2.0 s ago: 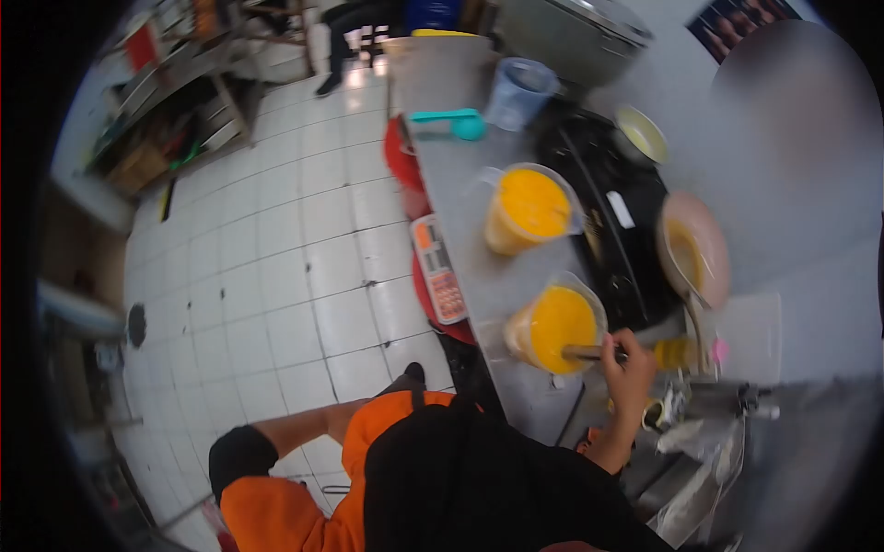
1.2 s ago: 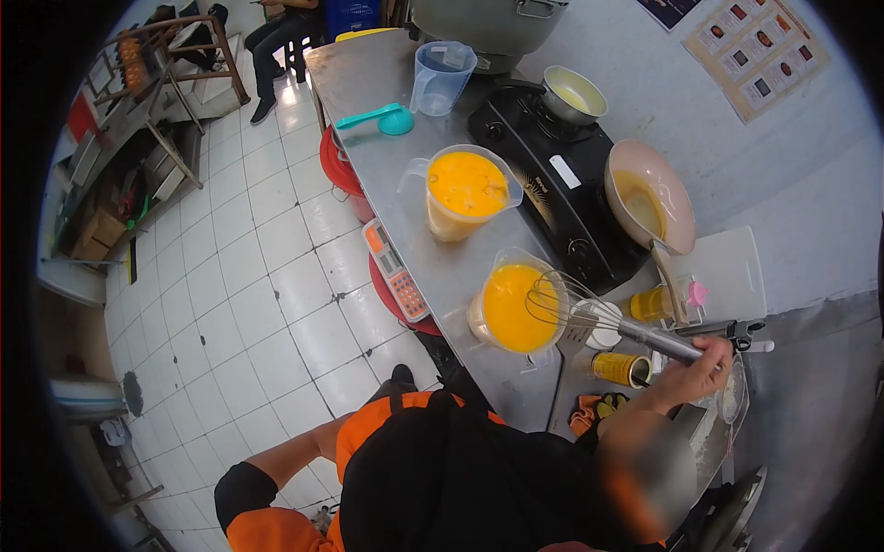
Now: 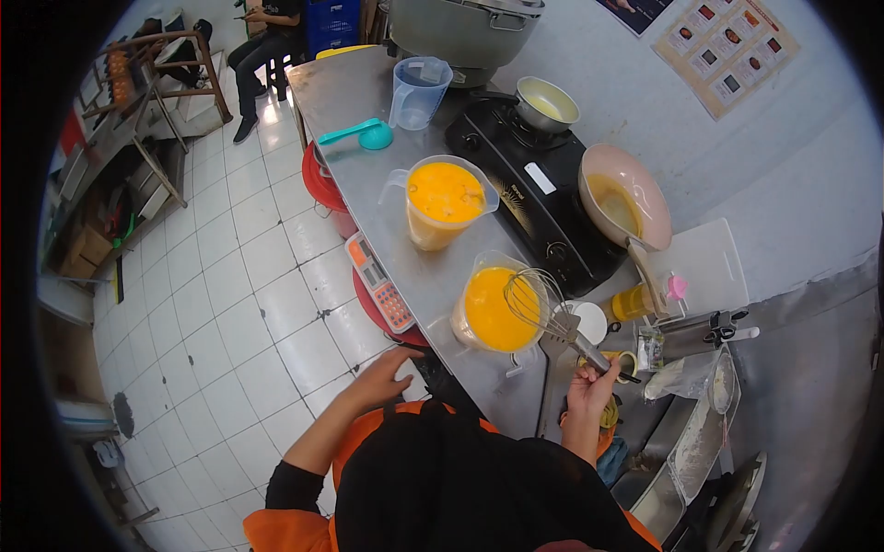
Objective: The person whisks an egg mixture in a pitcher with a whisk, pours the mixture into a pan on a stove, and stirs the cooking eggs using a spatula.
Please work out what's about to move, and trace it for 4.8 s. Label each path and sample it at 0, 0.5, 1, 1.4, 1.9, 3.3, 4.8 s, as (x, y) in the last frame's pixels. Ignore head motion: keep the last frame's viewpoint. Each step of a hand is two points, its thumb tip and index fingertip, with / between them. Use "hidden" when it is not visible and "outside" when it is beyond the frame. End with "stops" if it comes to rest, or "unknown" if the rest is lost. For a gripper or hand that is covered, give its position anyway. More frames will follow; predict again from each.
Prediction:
metal balloon whisk: (566, 328) (574, 317) (571, 308) (534, 292) (525, 300) (525, 300) (557, 272)
clear plastic measuring pitcher: (499, 306) (499, 306) (493, 295) (488, 285) (489, 274) (491, 275) (505, 254)
black and yellow cloth: (608, 413) (608, 413) (608, 413) (608, 413) (608, 413) (515, 371) (636, 421)
left hand: (415, 375)/(420, 362) (525, 385)/(526, 361) (484, 355)/(484, 364) (461, 322)/(455, 343) (450, 300)/(444, 319) (455, 300)/(447, 325) (467, 273)/(459, 295)
right hand: (619, 358)/(606, 360) (667, 346)/(650, 345) (669, 323)/(653, 326) (571, 293)/(578, 294) (569, 364)/(575, 360) (526, 373)/(533, 364) (583, 275)/(592, 272)

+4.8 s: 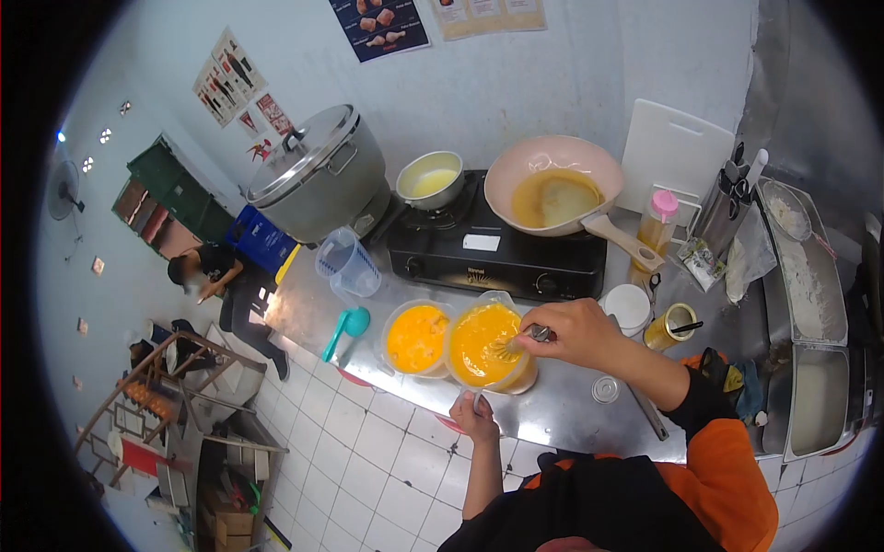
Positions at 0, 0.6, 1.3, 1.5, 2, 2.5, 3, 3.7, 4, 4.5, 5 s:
metal balloon whisk: (522, 341) (521, 158) (524, 105) (522, 106) (534, 102) (537, 102) (555, 112) (577, 140) (590, 129) (605, 130) (603, 125)
clear plastic measuring pitcher: (490, 346) (476, 240) (493, 165) (492, 166) (493, 168) (487, 172) (488, 177) (498, 158) (485, 100) (495, 98) (541, 102)
left hand: (467, 393)/(478, 410) (414, 275)/(425, 306) (424, 161)/(435, 191) (423, 160)/(434, 189) (432, 144)/(438, 171) (446, 138)/(435, 163) (477, 136)/(466, 152) (521, 136)/(494, 126) (522, 131)/(506, 115) (513, 166)/(505, 152) (536, 160)/(533, 145)
right hand: (524, 345)/(535, 330) (527, 102)/(553, 115) (526, 67)/(545, 75) (526, 67)/(544, 76) (543, 59)/(559, 72) (549, 59)/(559, 71) (560, 69)/(572, 81) (574, 104)/(587, 109) (594, 93)/(603, 95) (626, 102)/(631, 105) (641, 142)/(644, 136)

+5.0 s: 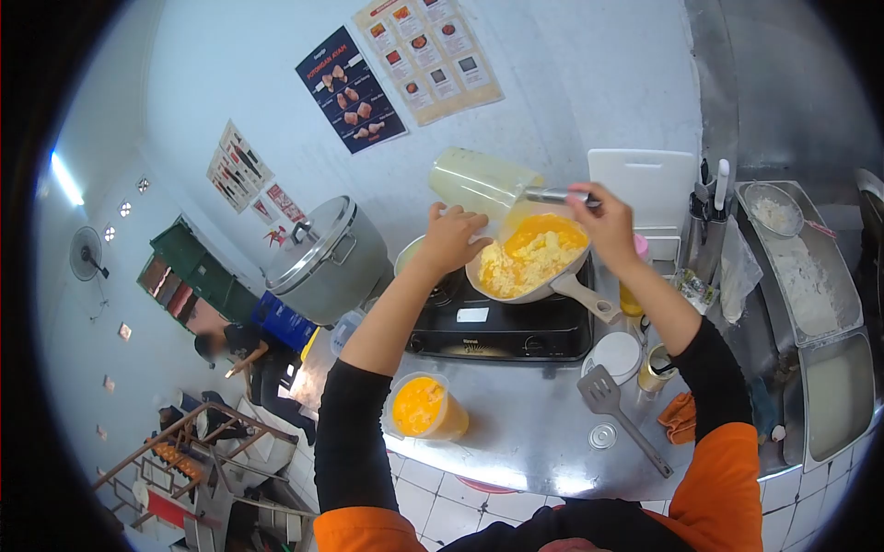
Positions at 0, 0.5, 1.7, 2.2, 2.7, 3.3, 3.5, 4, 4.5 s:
metal balloon whisk: (541, 195) (530, 194) (542, 225) (525, 207) (417, 186) (443, 440) (377, 468) (341, 447) (340, 404)
clear plastic measuring pitcher: (482, 188) (470, 157) (486, 206) (473, 216) (431, 229) (460, 468) (401, 484) (358, 440) (357, 404)
gray slotted spatula: (624, 421) (624, 421) (624, 421) (624, 421) (624, 421) (622, 426) (609, 413) (552, 206) (530, 219)
left hand: (486, 241)/(481, 228) (469, 221)/(466, 208) (492, 258)/(489, 245) (490, 256)/(480, 244) (412, 250)/(417, 258) (404, 497)/(418, 492) (376, 529)/(383, 522) (353, 465)/(360, 471) (356, 433)/(362, 433)
right hand: (570, 205)/(575, 197) (555, 219)/(563, 206) (572, 245)/(576, 228) (560, 224)/(552, 197) (594, 354)/(595, 356) (652, 464)/(657, 445) (667, 449)/(665, 430) (575, 212)/(575, 203) (555, 224)/(551, 217)

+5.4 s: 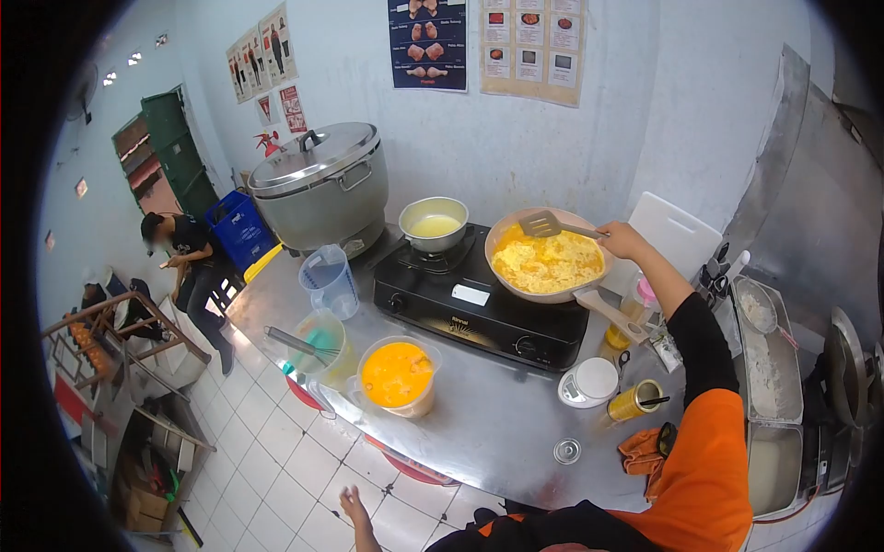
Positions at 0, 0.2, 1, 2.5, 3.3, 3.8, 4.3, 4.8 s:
gray slotted spatula: (566, 228) (556, 227) (549, 240) (563, 255) (572, 270) (580, 263) (571, 270) (579, 265)
left hand: (354, 487)/(347, 487) (400, 538)/(386, 537) (413, 539)/(406, 529) (426, 551)/(419, 551) outside outside (418, 506)/(427, 511) outside
right hand: (600, 242)/(597, 233) (589, 243)/(587, 235) (586, 250)/(579, 239) (587, 266)/(586, 263) (599, 272)/(603, 269) (603, 267)/(606, 264) (599, 279)/(601, 278) (599, 276)/(601, 272)

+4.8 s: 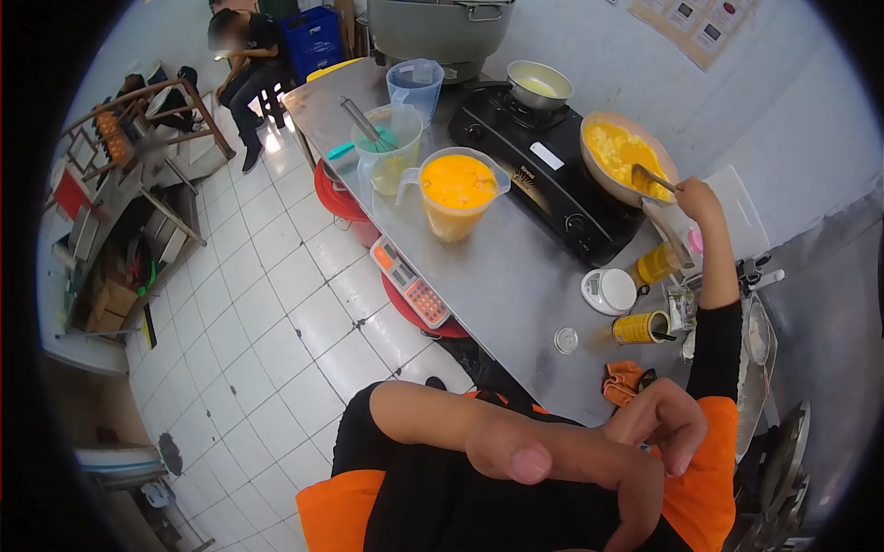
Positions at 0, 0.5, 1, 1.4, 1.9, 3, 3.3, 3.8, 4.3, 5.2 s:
left hand: (516, 472)/(588, 547) (612, 447)/(620, 451) (625, 465)/(624, 462) (486, 484)/(579, 531) (516, 282)/(514, 297) (390, 406)/(392, 402) (381, 402)/(384, 401) (390, 418)/(390, 421) (386, 409)/(386, 410) unknown

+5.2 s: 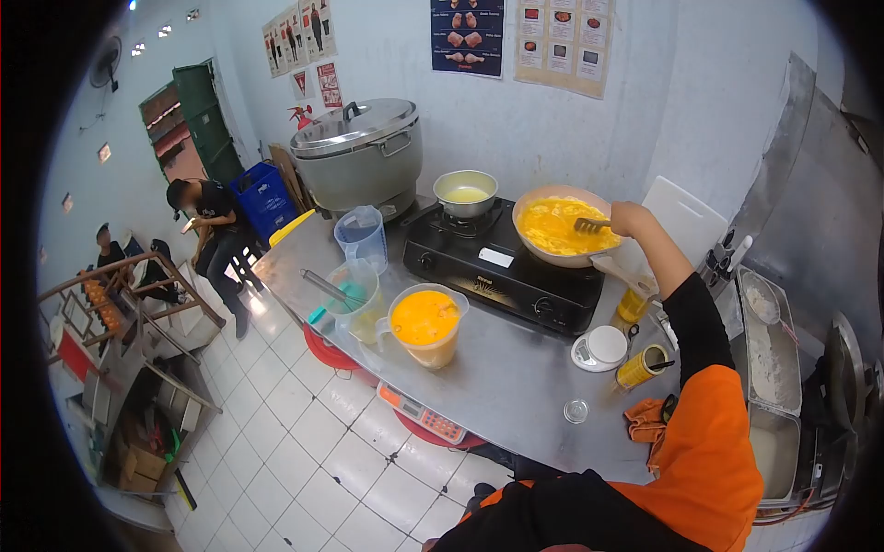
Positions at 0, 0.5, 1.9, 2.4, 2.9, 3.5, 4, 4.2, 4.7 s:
gray slotted spatula: (597, 225) (587, 226) (599, 233) (594, 232) (581, 226) (580, 237) (593, 241) (585, 232) (581, 228)
right hand: (621, 224)/(622, 223) (616, 233)/(616, 230) (621, 229)/(622, 227) (622, 235)/(619, 232) (606, 234)/(606, 234) (606, 247)/(606, 243) (621, 240)/(618, 237) (613, 240)/(609, 238) (614, 235)/(605, 235)

